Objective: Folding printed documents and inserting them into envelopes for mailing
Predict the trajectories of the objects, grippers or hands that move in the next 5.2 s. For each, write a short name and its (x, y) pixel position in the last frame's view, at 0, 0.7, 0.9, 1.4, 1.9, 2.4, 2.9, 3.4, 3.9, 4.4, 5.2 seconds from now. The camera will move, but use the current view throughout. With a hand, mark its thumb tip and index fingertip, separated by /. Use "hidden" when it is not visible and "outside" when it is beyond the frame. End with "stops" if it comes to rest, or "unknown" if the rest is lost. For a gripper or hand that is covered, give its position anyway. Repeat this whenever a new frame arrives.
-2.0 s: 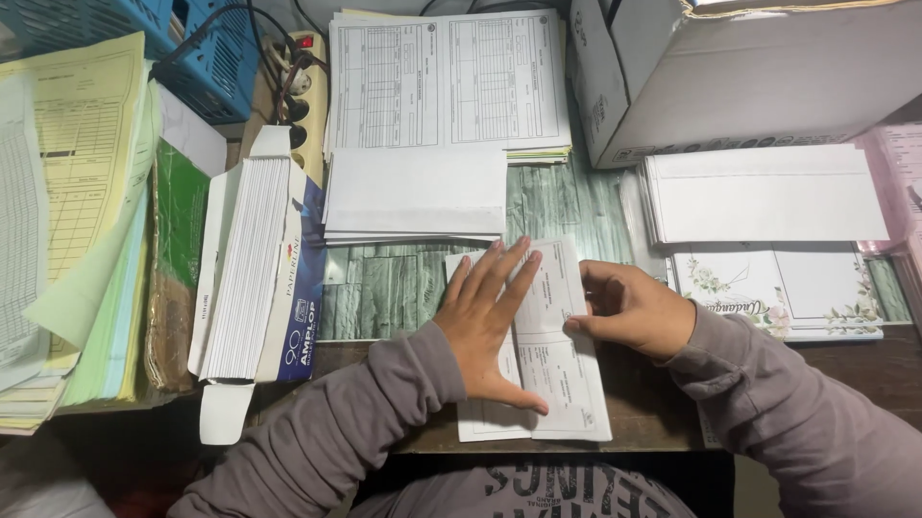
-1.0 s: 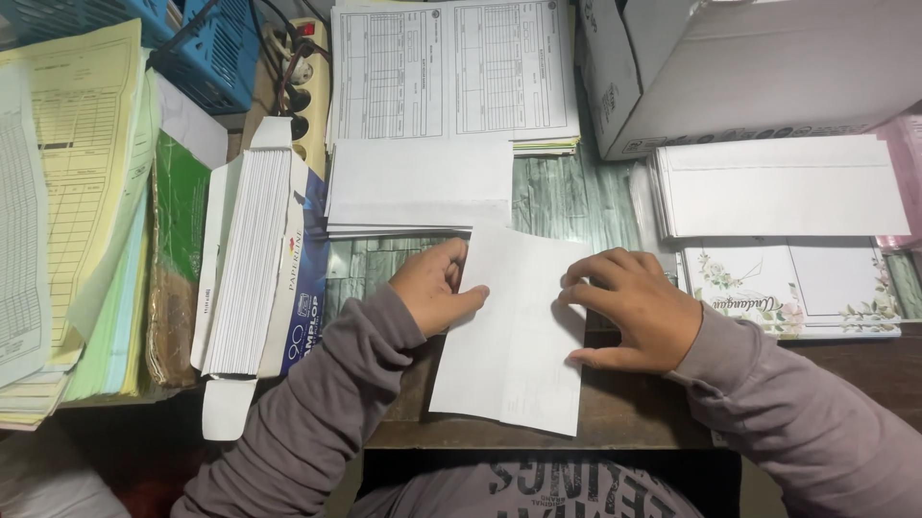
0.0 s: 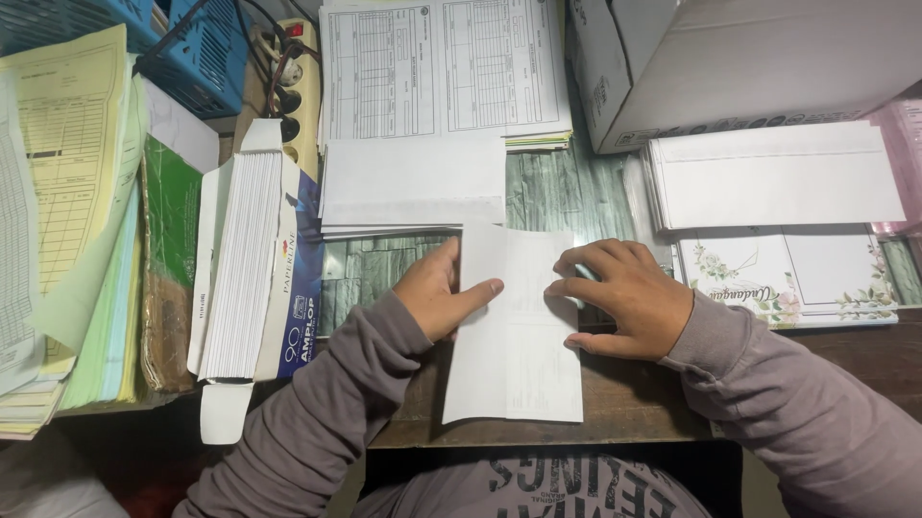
white printed form with boxes: (516, 325) (545, 322) (545, 323) (539, 338) (542, 331) (543, 327) (544, 324) (553, 288) (532, 370) stops
white envelope: (775, 176) (775, 176) (775, 176) (775, 176) (775, 176) (775, 176) (770, 180) (771, 165) (571, 253) (516, 241) (512, 264)
left hand: (499, 272)/(483, 264) (517, 323)/(524, 287) (522, 342)/(529, 278) (517, 413)/(531, 249) (501, 426)/(532, 256) (535, 381)/(529, 253) (540, 377)/(554, 273) (549, 323)/(577, 285) (553, 324)/(550, 277) (490, 242)/(494, 223) (510, 283)/(526, 263)
right hand: (568, 339)/(552, 293) (577, 331)/(567, 294) (583, 278)/(573, 251) (519, 382)/(497, 318) (551, 509)/(495, 407) (651, 274)/(633, 283) (736, 247)/(712, 173) (710, 209)/(719, 191) (538, 306)/(516, 280) (547, 245)/(523, 151) (528, 263)/(536, 206)

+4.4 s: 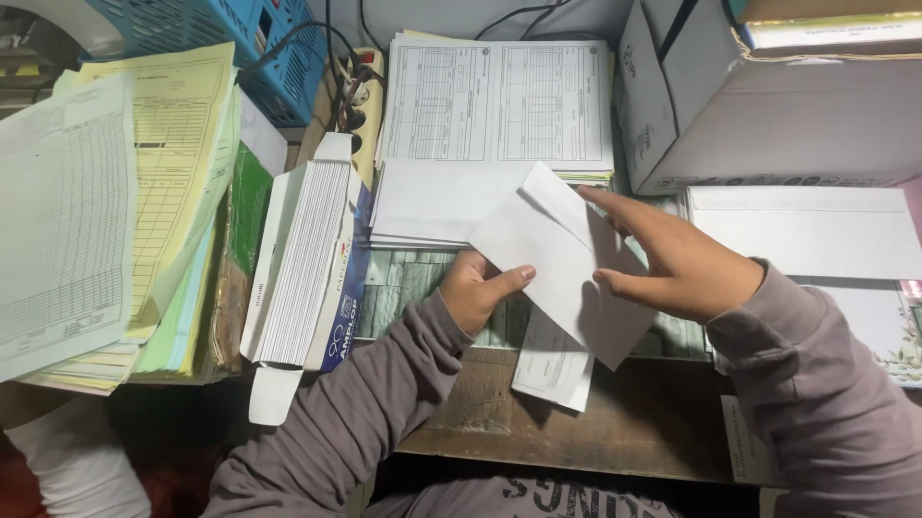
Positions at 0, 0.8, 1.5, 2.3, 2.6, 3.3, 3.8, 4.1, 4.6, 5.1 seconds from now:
white printed form with boxes: (553, 360) (553, 360) (553, 360) (553, 360) (553, 360) (553, 360) (603, 310) (594, 334) (652, 207) (594, 257)
white envelope: (568, 265) (560, 286) (545, 274) (546, 276) (547, 279) (547, 277) (526, 272) (521, 271) (509, 264) (505, 268)
left hand: (535, 265)/(538, 248) (551, 305)/(566, 288) (500, 253)/(473, 196) (549, 305)/(487, 188) (557, 307)/(490, 187) (516, 290)/(487, 190) (511, 283)/(492, 191) (512, 279)/(481, 186) (511, 262)/(438, 186) (508, 273)/(449, 182)
right hand: (592, 272)/(577, 185) (569, 288)/(580, 236) (563, 285)/(558, 266) (557, 296)/(549, 284) (553, 294)/(548, 272) (570, 285)/(565, 267) (574, 303)/(600, 212) (579, 295)/(594, 198) (700, 211)/(712, 176) (620, 289)/(615, 288)

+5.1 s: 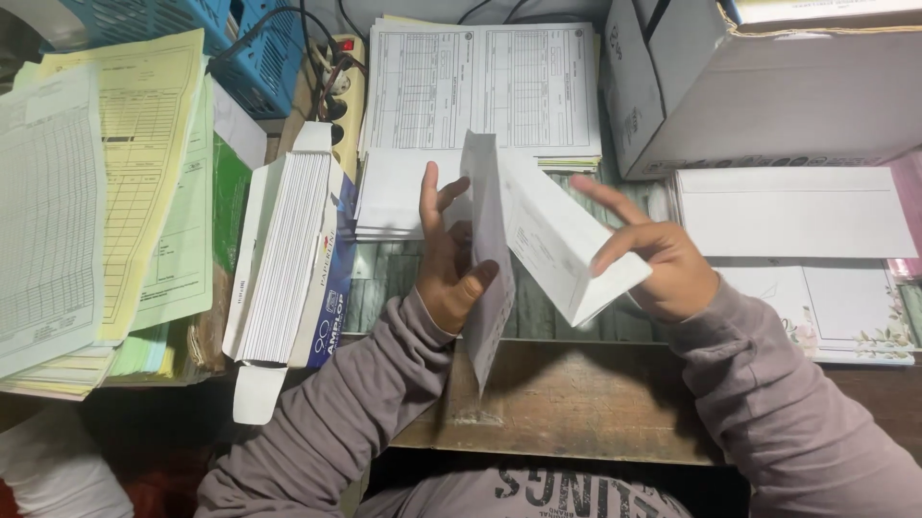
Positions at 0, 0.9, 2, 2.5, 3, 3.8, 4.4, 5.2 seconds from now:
white printed form with boxes: (565, 237) (590, 244) (579, 224) (567, 221) (556, 232) (558, 243) (564, 234) hidden
white envelope: (487, 256) (500, 235) (467, 221) (475, 224) (480, 229) (483, 232) (510, 243) (521, 258)
left hand: (493, 261)/(430, 170) (513, 251)/(418, 163) (500, 250)/(415, 164) (502, 248)/(419, 168) (510, 255)/(426, 165) (508, 256)/(428, 167) (500, 241)/(439, 171) (519, 262)/(475, 190)
right hand: (606, 274)/(601, 273) (609, 230)/(655, 160) (593, 261)/(595, 218) (568, 258)/(577, 194) (557, 276)/(568, 198) (562, 272)/(569, 208) (563, 267)/(549, 204) (560, 270)/(552, 231)

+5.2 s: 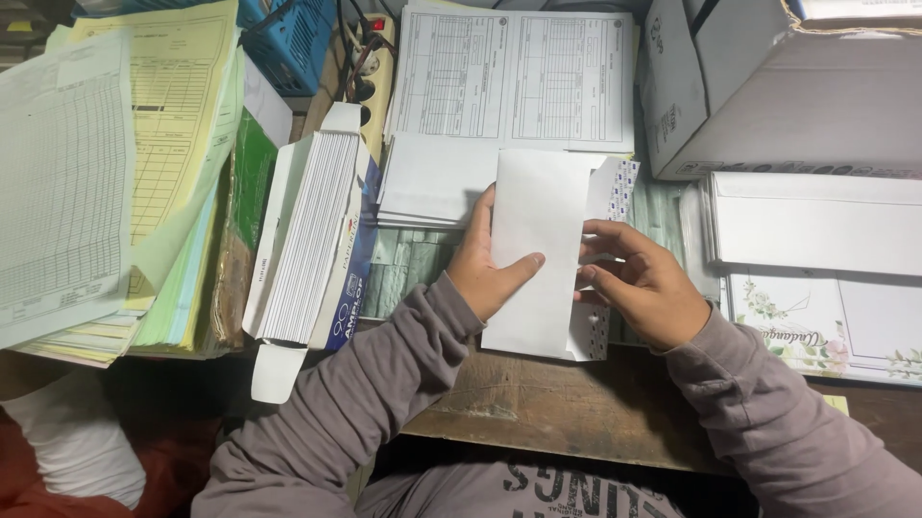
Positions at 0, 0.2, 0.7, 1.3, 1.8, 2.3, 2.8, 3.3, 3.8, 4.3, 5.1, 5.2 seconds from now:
white envelope: (545, 253) (543, 245) (540, 234) (550, 263) (618, 150) (549, 177) (480, 185) stops
white printed form with dense tables: (514, 78) (514, 78) (514, 78) (514, 78) (514, 78) (514, 78) (514, 78) (514, 78) (507, 71) (509, 64) (552, 177) (575, 183)
left hand: (544, 257)/(503, 181) (538, 246)/(501, 185) (526, 235)/(493, 183) (541, 253)/(537, 206) (442, 213)/(444, 196) (492, 209)/(503, 205) (460, 240)/(466, 214) (519, 253)/(516, 247) (522, 265)/(521, 258) (524, 267)/(523, 260) (473, 231)/(497, 224) (491, 240)/(511, 236)
right hand: (586, 267)/(580, 228) (606, 253)/(607, 203) (605, 246)/(598, 222) (592, 258)/(574, 248) (629, 260)/(639, 172) (582, 279)/(579, 199) (608, 237)/(599, 201) (607, 146)/(586, 133) (616, 141)/(601, 130) (598, 129)/(582, 123) (646, 270)/(670, 234) (669, 256)/(670, 225)

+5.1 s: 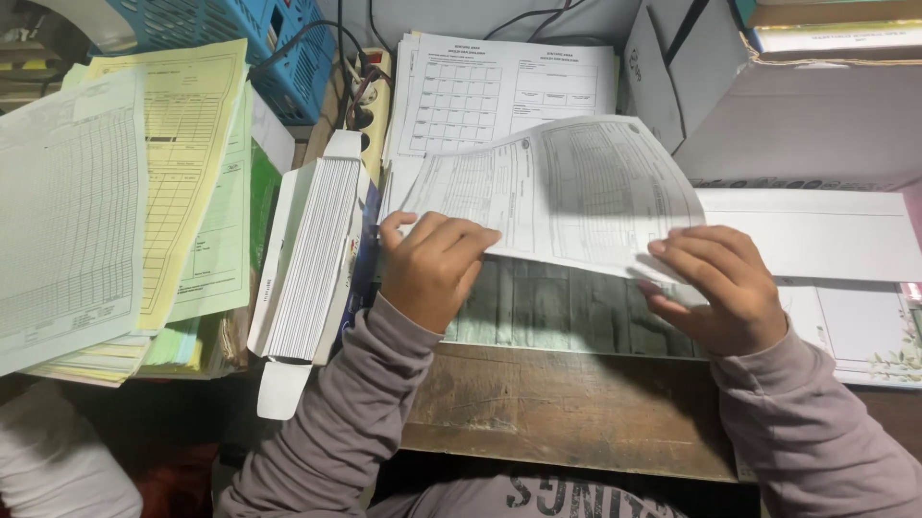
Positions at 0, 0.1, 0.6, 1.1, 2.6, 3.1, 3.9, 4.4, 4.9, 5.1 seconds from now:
white printed form with dense tables: (545, 197) (566, 201) (665, 250) (617, 298) (554, 349) (557, 346) (606, 343) (644, 319) (608, 277) (605, 247)
left hand: (472, 249)/(494, 241) (490, 257)/(508, 253) (489, 272)/(469, 233) (470, 261)/(459, 192) (538, 368)/(545, 305) (563, 381)/(553, 297) (526, 296)/(520, 272) (481, 241)/(482, 247) (418, 223)/(477, 228) (447, 215)/(469, 204)
right hand: (636, 282)/(656, 247) (657, 268)/(656, 240) (833, 246)/(857, 242) (746, 248)/(762, 216) (605, 360)/(592, 318) (595, 334)/(591, 301) (647, 318)/(622, 291) (736, 307)/(723, 289) (741, 308)/(733, 322) (696, 299)/(686, 258)

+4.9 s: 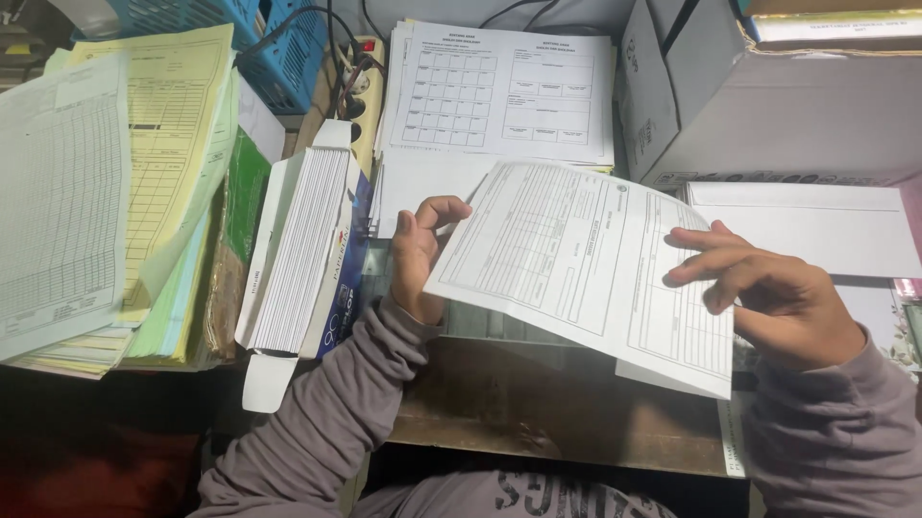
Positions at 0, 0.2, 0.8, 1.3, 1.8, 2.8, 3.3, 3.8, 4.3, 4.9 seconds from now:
white printed form with dense tables: (591, 270) (588, 241) (599, 294) (585, 338) (568, 352) (569, 351) (569, 350) (596, 271) (558, 334) (548, 355)
left hand: (403, 215)/(465, 220) (433, 207)/(457, 196) (490, 253)/(491, 257) (541, 362)/(539, 319) (548, 349)/(548, 306) (565, 434)/(560, 284) (560, 436)/(567, 276) (549, 293)/(498, 198) (505, 245)/(507, 254) (534, 291)/(523, 295)
right hand: (729, 303)/(720, 317) (685, 294)/(675, 252) (674, 318)/(686, 300) (645, 329)/(659, 345) (616, 344)/(572, 353) (580, 320)/(586, 249) (600, 324)/(629, 229) (653, 288)/(643, 275) (622, 366)/(615, 364) (584, 374)/(581, 366)

